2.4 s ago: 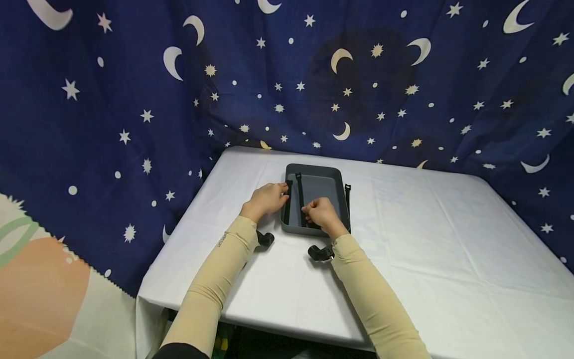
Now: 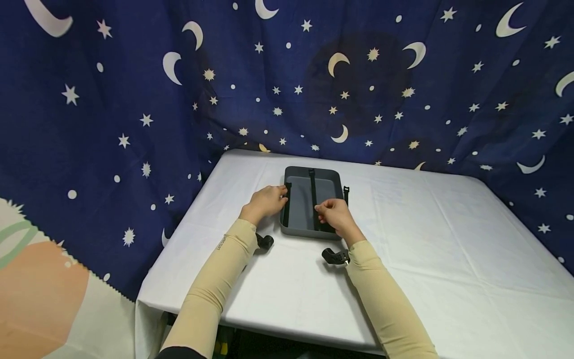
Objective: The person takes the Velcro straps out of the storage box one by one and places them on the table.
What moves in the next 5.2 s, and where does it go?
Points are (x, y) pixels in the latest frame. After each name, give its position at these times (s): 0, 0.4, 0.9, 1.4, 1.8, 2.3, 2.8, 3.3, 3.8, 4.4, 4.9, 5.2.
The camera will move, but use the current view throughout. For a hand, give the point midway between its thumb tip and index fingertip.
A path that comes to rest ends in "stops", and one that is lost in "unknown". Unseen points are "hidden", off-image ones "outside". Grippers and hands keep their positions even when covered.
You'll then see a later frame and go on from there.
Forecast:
black Velcro strap: (314, 198) (311, 205) (311, 205) (308, 202) (310, 202) (313, 200) (318, 198) (321, 197) (326, 195) (334, 194) (346, 194) (351, 194)
right hand: (326, 209) (327, 210) (321, 215) (321, 211) (322, 214) (323, 212) (327, 207) (329, 205) (335, 202) (344, 201) (356, 201) (361, 202)

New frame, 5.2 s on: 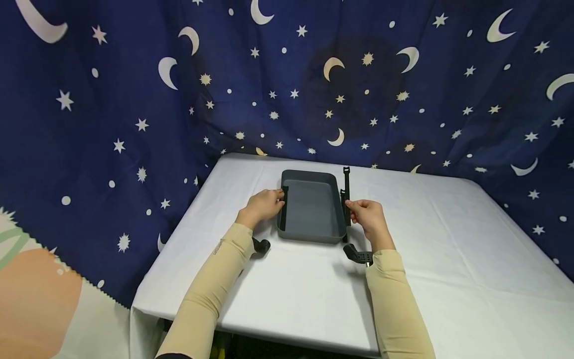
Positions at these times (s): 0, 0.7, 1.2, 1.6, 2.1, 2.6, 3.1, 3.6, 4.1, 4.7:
black Velcro strap: (347, 196) (368, 204) (371, 211) (370, 215) (366, 216) (364, 218) (362, 218) (361, 220) (358, 219) (348, 215)
right hand: (357, 204) (367, 211) (368, 217) (368, 220) (367, 222) (366, 224) (365, 225) (366, 225) (366, 220) (373, 205)

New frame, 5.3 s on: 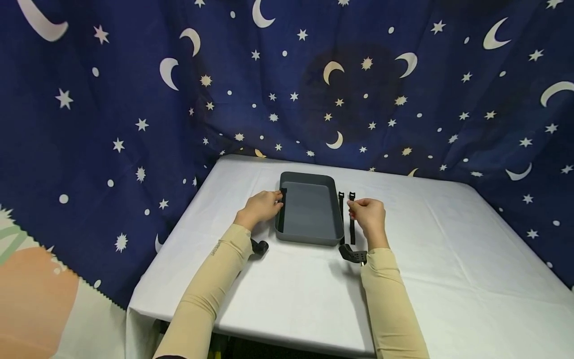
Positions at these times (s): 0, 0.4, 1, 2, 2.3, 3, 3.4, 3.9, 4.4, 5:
right hand: (359, 204) (350, 204) (342, 206) (332, 209) (329, 209) (322, 214) (319, 217) (317, 219) (315, 219) (307, 219)

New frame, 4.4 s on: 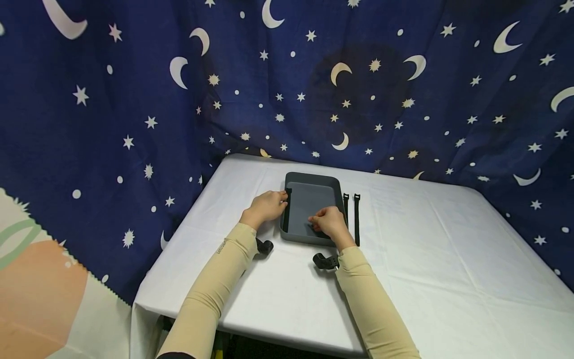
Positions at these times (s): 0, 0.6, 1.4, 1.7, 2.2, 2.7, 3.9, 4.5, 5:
right hand: (320, 220) (312, 220) (305, 219) (303, 219) (298, 219) (294, 221) (296, 221) (299, 215) (301, 214)

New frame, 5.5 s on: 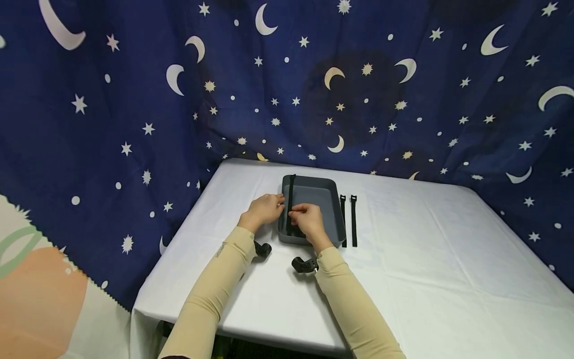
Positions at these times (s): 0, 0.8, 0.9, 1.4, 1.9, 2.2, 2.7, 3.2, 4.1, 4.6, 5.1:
black Velcro strap: (290, 204) (294, 201) (294, 201) (298, 203) (306, 202) (307, 202) (311, 203) (316, 203) (320, 202) stops
right hand: (300, 212) (303, 209) (304, 208) (307, 209) (316, 208) (317, 208) (321, 210) (325, 210) (330, 208) stops

